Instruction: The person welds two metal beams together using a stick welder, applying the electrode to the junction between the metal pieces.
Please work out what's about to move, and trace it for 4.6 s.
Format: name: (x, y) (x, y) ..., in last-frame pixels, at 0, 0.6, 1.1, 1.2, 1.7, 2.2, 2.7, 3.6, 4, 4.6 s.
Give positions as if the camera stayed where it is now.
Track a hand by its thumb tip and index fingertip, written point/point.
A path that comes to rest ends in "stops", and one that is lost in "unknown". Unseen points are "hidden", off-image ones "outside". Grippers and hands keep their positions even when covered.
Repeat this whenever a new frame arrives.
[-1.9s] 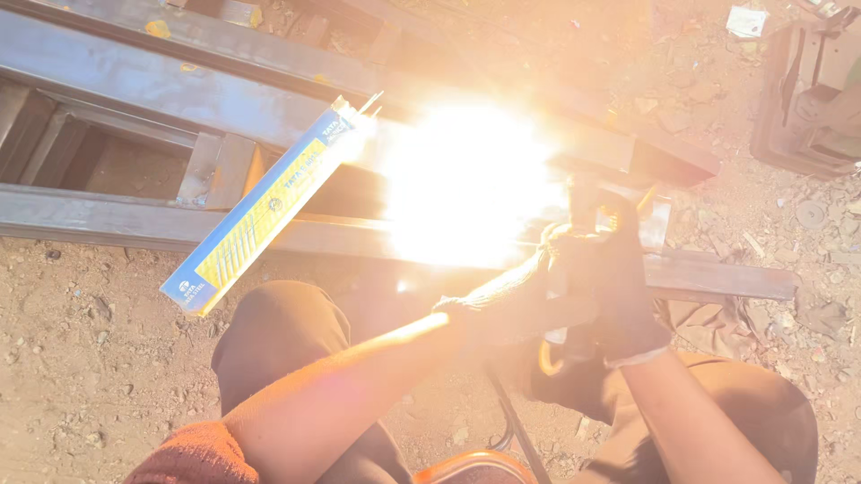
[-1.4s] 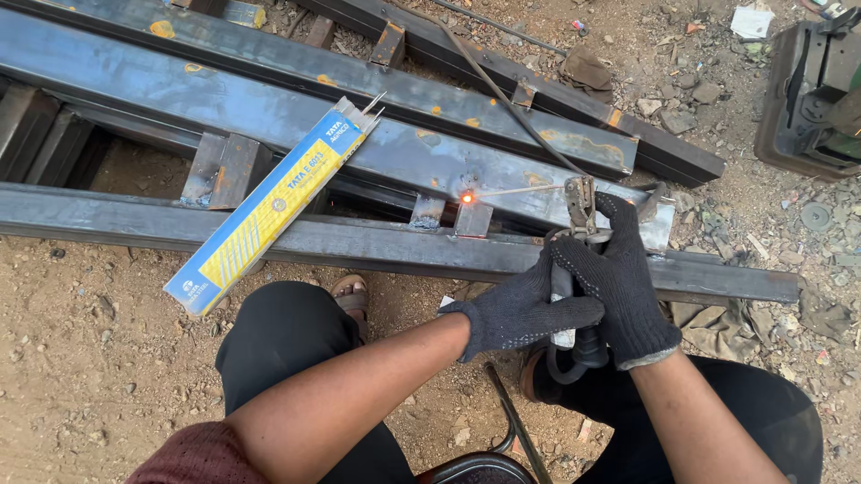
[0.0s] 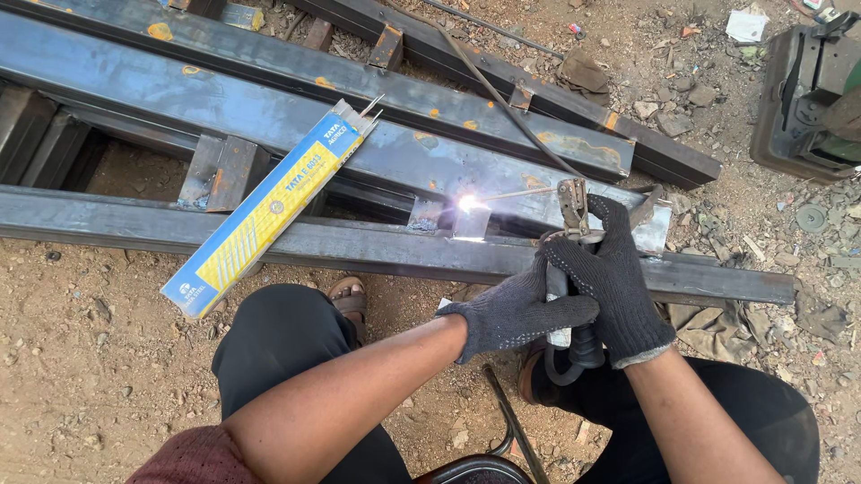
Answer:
left hand: (593, 312)/(594, 277) (594, 313)/(584, 260) (593, 312)/(592, 272) (593, 312)/(592, 282) (595, 311)/(583, 261) (593, 308)/(586, 255) (598, 316)/(600, 258) (594, 313)/(587, 266) (597, 310)/(581, 251) (599, 311)/(596, 278)

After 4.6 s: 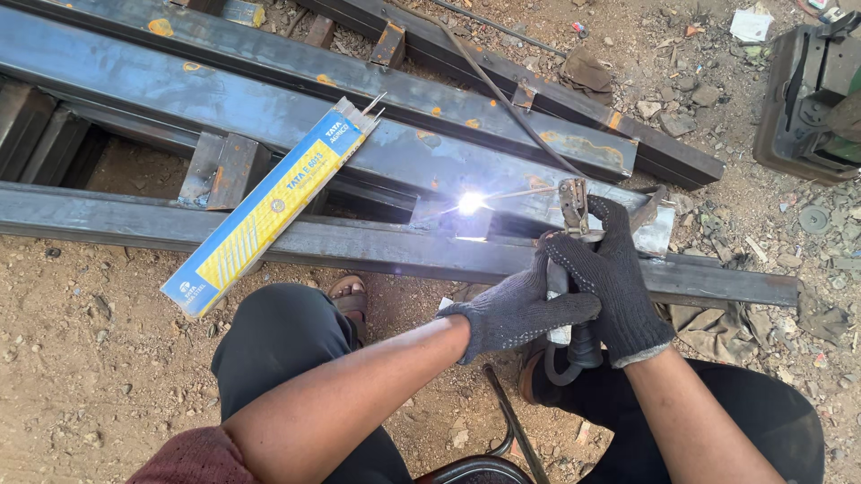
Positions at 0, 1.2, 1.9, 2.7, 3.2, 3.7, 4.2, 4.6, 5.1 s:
left hand: (601, 312)/(598, 279) (593, 308)/(584, 267) (594, 307)/(571, 255) (601, 312)/(586, 231) (591, 304)/(569, 254) (591, 308)/(581, 254) (592, 305)/(579, 261) (592, 305)/(589, 274) (589, 303)/(580, 252)

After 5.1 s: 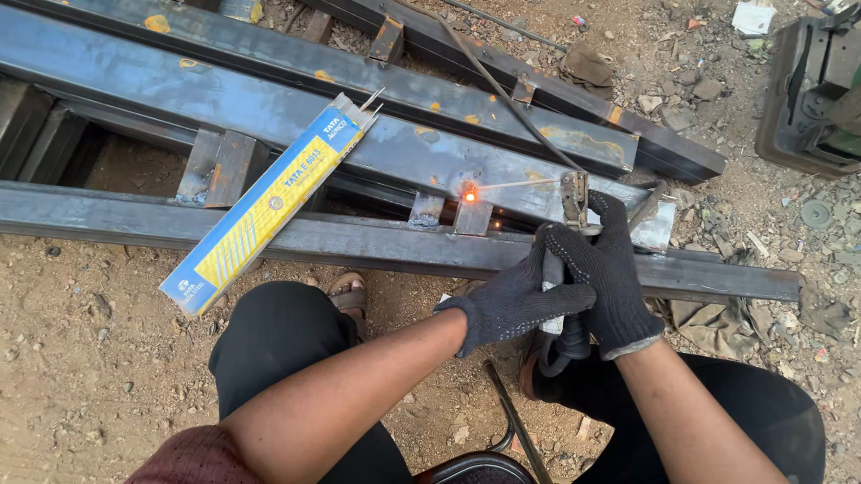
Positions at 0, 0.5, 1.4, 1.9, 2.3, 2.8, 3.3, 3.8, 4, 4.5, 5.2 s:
left hand: (591, 299)/(582, 248) (594, 300)/(578, 252) (595, 299)/(581, 240) (594, 296)/(587, 273) (592, 301)/(586, 252) (593, 295)/(575, 248) (591, 305)/(587, 249) (594, 294)/(581, 240) (592, 295)/(573, 241) (587, 296)/(572, 249) (589, 295)/(577, 244)

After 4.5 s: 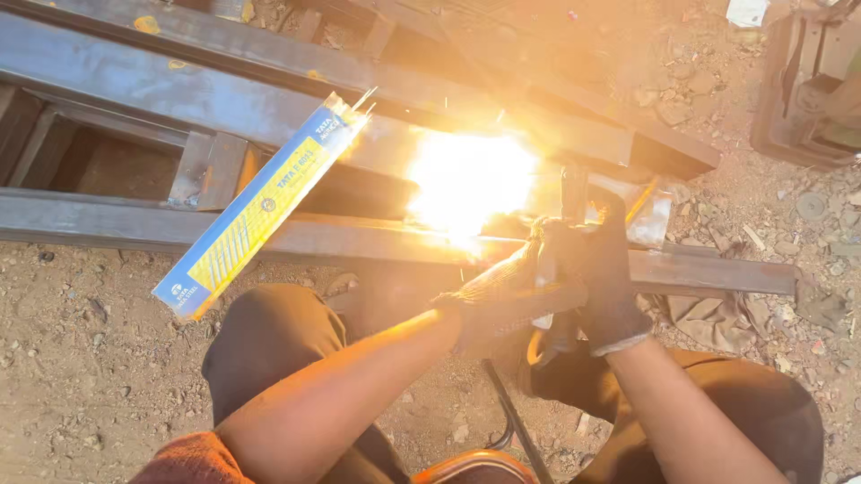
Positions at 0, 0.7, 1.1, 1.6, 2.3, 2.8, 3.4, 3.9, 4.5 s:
welding electrode holder with rod: (564, 251) (559, 253) (563, 252) (559, 253) (556, 261) (543, 255) (550, 260) (544, 265) (543, 267)
left hand: (582, 293)/(567, 246) (584, 292)/(572, 241) (582, 296)/(566, 242) (583, 293)/(568, 241) (576, 281)/(557, 233) (524, 282)/(519, 261) (487, 280)/(508, 291) (521, 259)/(529, 243) (521, 244)/(546, 270)
right hand: (545, 225)/(572, 192) (540, 230)/(562, 196) (540, 229)/(564, 199) (542, 230)/(566, 196) (557, 223)/(566, 213) (528, 216)/(545, 189) (551, 197)/(551, 205) (526, 231)/(546, 202) (543, 223)/(545, 215)

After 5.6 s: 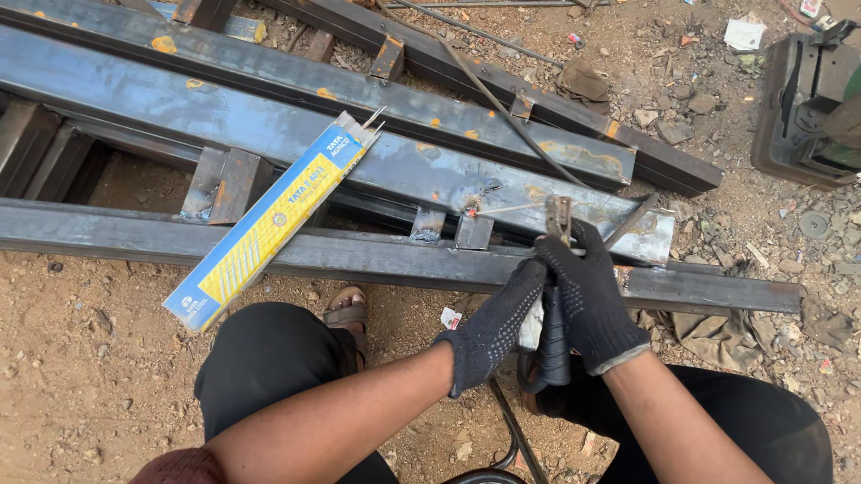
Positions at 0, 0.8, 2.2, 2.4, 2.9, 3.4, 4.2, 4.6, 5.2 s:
left hand: (536, 267)/(558, 272) (548, 247)/(570, 268) (524, 268)/(547, 279) (536, 258)/(558, 277) (535, 262)/(541, 292) (524, 269)/(538, 296) (522, 270)/(535, 298) (523, 267)/(533, 295) (523, 274)/(540, 283)
right hand: (545, 240)/(547, 235) (571, 236)/(569, 237) (556, 242)/(549, 237) (550, 240)/(542, 240) (556, 239)/(555, 236) (548, 242)/(543, 242) (544, 242)/(541, 244) (550, 242)/(549, 240) (546, 242)/(540, 245)

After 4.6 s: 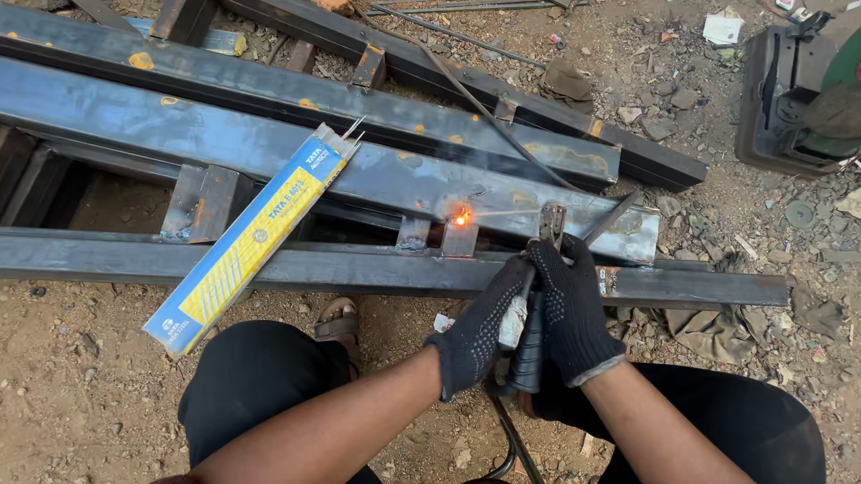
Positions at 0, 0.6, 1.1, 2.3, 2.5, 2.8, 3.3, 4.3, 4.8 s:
left hand: (512, 271)/(524, 299) (513, 277)/(531, 285) (507, 272)/(535, 304) (515, 269)/(540, 272) (512, 260)/(541, 272) (503, 268)/(531, 282) (505, 271)/(532, 293) (504, 265)/(532, 288) (506, 264)/(540, 274)
right hand: (537, 246)/(537, 243) (533, 245)/(528, 249) (555, 229)/(538, 248) (535, 244)/(549, 218) (531, 244)/(544, 221) (523, 244)/(533, 228) (523, 246)/(533, 234) (523, 245)/(530, 238) (530, 246)/(542, 228)

